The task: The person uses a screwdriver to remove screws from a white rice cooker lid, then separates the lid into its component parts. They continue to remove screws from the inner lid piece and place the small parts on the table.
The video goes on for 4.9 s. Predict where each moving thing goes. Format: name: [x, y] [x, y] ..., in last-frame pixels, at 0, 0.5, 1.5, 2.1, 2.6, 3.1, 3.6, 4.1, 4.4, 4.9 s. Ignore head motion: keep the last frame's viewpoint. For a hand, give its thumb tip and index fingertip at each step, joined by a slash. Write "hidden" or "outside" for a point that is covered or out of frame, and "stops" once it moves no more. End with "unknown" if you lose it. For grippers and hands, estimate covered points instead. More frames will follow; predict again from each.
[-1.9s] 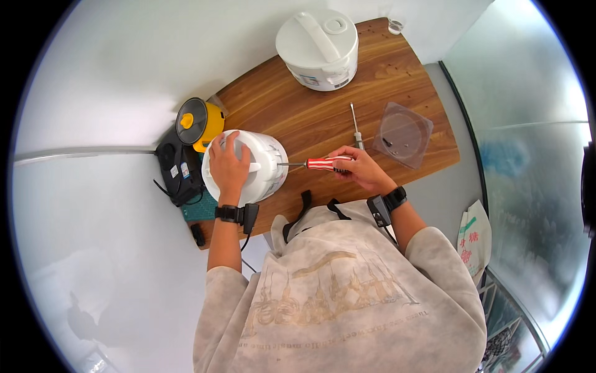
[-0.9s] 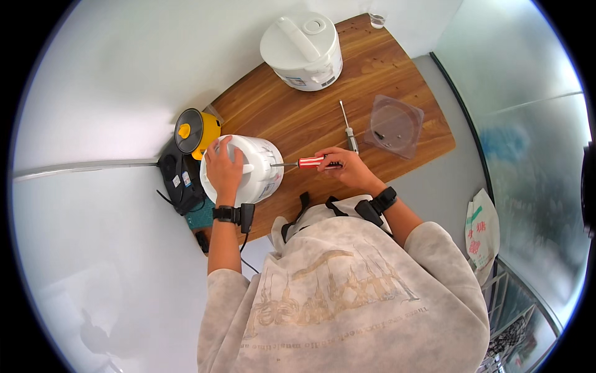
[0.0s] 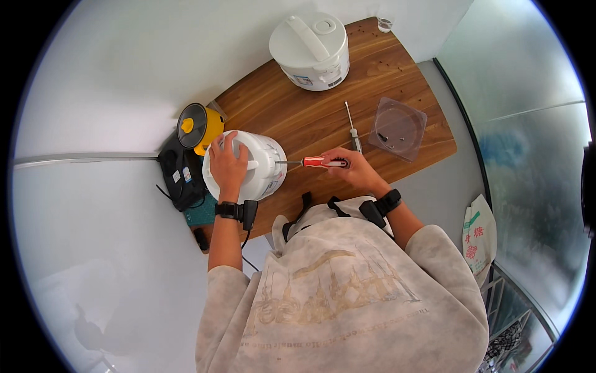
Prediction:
left hand: [241, 146]/[235, 134] [242, 146]/[236, 134] [245, 146]/[237, 134] [244, 144]/[237, 132] [244, 144]/[237, 132] [244, 145]/[237, 133] [244, 145]/[237, 133] [244, 145]/[237, 133] [244, 144]/[237, 133] [290, 180]/[293, 174]
right hand: [331, 169]/[325, 160] [329, 150]/[329, 165] [330, 139]/[331, 146] [327, 147]/[332, 144] [328, 150]/[332, 149] [328, 141]/[331, 146] [328, 144]/[330, 144] [328, 140]/[329, 142] [327, 146]/[329, 137] [326, 147]/[328, 145]

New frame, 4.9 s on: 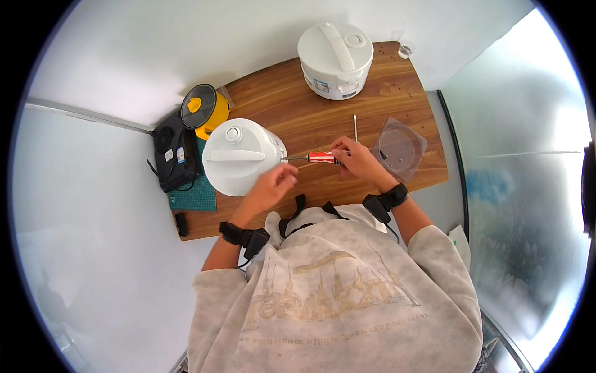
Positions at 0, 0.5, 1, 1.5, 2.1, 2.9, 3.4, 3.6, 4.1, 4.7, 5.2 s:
left hand: [291, 179]/[295, 173] [288, 162]/[296, 155] stops
right hand: [333, 154]/[334, 152] [334, 148]/[332, 150] [331, 155]/[333, 147] [332, 150]/[333, 141] [334, 155]/[337, 151] [333, 164]/[333, 151] [335, 163]/[334, 156] [335, 162]/[334, 156] [333, 163]/[331, 157] [334, 157]/[333, 161] [333, 164]/[331, 166]

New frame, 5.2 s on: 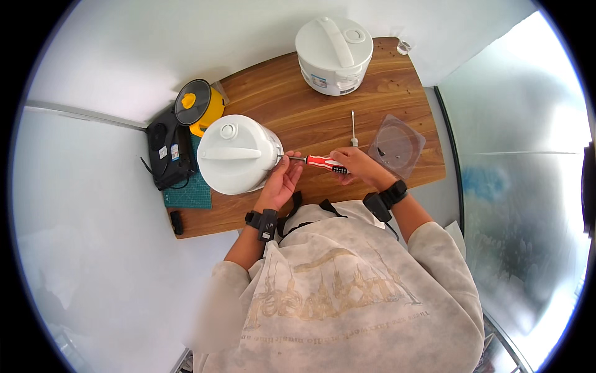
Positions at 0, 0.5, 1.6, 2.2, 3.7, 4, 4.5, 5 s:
red and white striped screwdriver: [316, 161] [313, 162] [296, 159] [308, 166] [299, 162] [305, 164] [298, 162] [298, 163]
left hand: [284, 157]/[291, 153] [285, 158]/[291, 151] [275, 167]/[277, 152] [276, 166]/[277, 154] [275, 165]/[277, 152] [276, 165]/[277, 153] [276, 164]/[277, 153] [279, 164]/[282, 148]
right hand: [330, 161]/[328, 164] [327, 173]/[320, 157] [301, 161]/[301, 159] [293, 160]/[298, 167] [288, 163]/[293, 162] [284, 160]/[287, 163] [289, 160]/[292, 157] [294, 168]/[297, 163]

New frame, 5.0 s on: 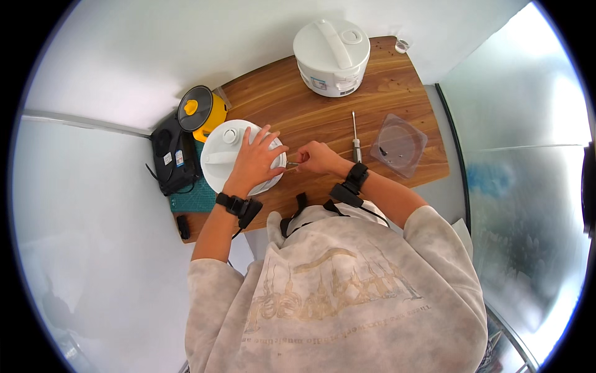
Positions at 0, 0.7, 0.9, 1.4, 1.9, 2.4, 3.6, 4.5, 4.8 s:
red and white striped screwdriver: [302, 165] [335, 177] [345, 177] [371, 195] [360, 199] [359, 195] [352, 196] [333, 171] [337, 173]
left hand: [282, 167]/[285, 151] [318, 178]/[321, 174] [321, 175]/[322, 172] [308, 195]/[309, 191] [295, 201]/[296, 198] [283, 216]/[285, 215] [296, 216]/[301, 213] [215, 181]/[216, 180] [215, 176]/[215, 171]
right hand: [298, 171]/[301, 166] [326, 182]/[329, 178] [340, 181]/[341, 176] [350, 188]/[351, 191] [342, 202]/[340, 204] [338, 190]/[335, 194] [345, 203]/[336, 200] [336, 177]/[328, 166] [343, 182]/[341, 174]

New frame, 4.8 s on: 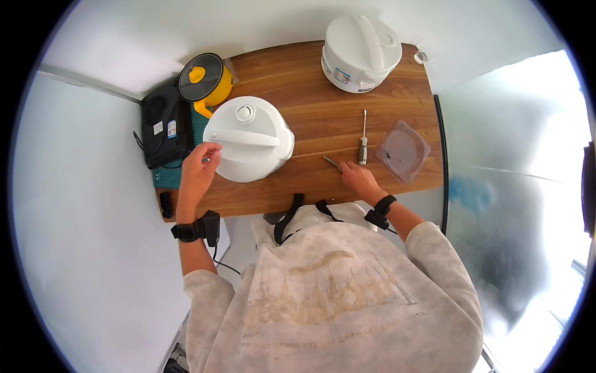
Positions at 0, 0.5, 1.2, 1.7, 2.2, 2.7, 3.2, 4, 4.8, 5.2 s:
red and white striped screwdriver: [338, 167] [349, 175] stops
white rice cooker body: [278, 145] [258, 145] [252, 143] [248, 142] [236, 149] [236, 149] [256, 137] [266, 137] [271, 129] [262, 131]
white rice cooker lid: [246, 139] [250, 138] [248, 138] [244, 136] [246, 134] [278, 135] [306, 129] [312, 128] [332, 119] [284, 112]
left hand: [218, 155]/[219, 148] [227, 147]/[231, 129] [234, 144]/[242, 129] [235, 144]/[246, 127] [258, 139]/[280, 111] [238, 131]/[240, 122] [230, 146]/[219, 133] [235, 151]/[228, 138] [240, 144]/[234, 134] [239, 139]/[233, 129]
right hand: [344, 177]/[343, 169] [329, 201]/[327, 193] [334, 184]/[335, 181] [334, 187]/[334, 180] [281, 153]/[282, 130] [299, 148]/[302, 135] [307, 141]/[305, 126] [309, 136]/[310, 124] [321, 134]/[325, 120] [292, 121]/[302, 110]

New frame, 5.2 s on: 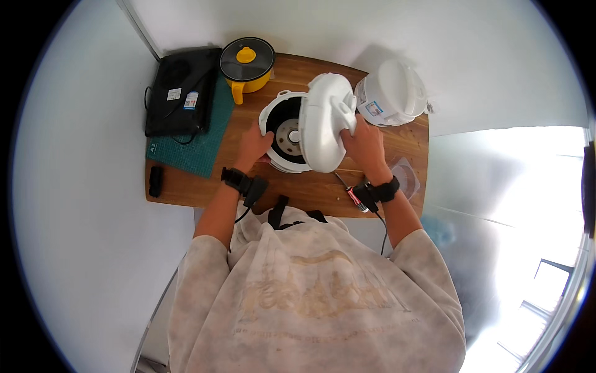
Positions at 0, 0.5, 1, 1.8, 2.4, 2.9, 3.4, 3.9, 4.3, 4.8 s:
white rice cooker body: [289, 133] [291, 133] [284, 130] [288, 117] [296, 113] [293, 106] [299, 89] stops
white rice cooker lid: [327, 122] [332, 129] [325, 128] [311, 109] [355, 146] [369, 163] [349, 180] [305, 190] [290, 184] [298, 173]
left hand: [271, 134]/[262, 122] [271, 132]/[262, 119] [269, 128]/[262, 115] [281, 131]/[281, 110] [305, 153]/[310, 141] [297, 143]/[305, 132] [305, 122]/[313, 110] [280, 172]/[277, 170] [262, 172]/[265, 166] [280, 161]/[270, 151]
right hand: [342, 131]/[353, 125] [345, 138]/[355, 131] [342, 139]/[352, 131] [327, 130]/[329, 122] [347, 161]/[351, 148] [358, 182]/[364, 161] [342, 191]/[342, 170] [313, 192]/[302, 183] [308, 184]/[293, 187] [330, 156]/[311, 158]

